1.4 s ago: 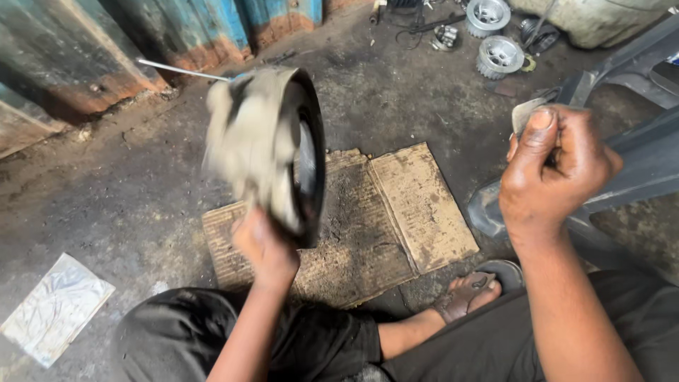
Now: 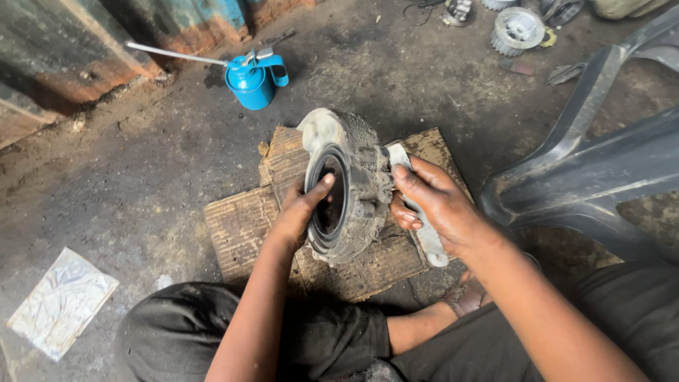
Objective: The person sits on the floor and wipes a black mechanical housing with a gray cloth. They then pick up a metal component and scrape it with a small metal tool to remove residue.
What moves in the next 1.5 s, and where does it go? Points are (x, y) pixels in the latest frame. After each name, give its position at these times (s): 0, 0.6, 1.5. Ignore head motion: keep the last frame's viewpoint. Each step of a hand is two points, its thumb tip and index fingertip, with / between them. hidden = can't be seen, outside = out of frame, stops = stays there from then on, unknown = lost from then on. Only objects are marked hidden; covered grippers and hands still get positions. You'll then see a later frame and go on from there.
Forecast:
dirty round metal housing: (345, 186) (296, 168) (305, 165)
flat metal scraper: (417, 205) (407, 197) (388, 204)
left hand: (326, 179)/(314, 178) (285, 181)/(283, 156) (290, 183)/(268, 160)
right hand: (399, 170)/(392, 180) (398, 206)/(403, 175) (398, 214)/(387, 213)

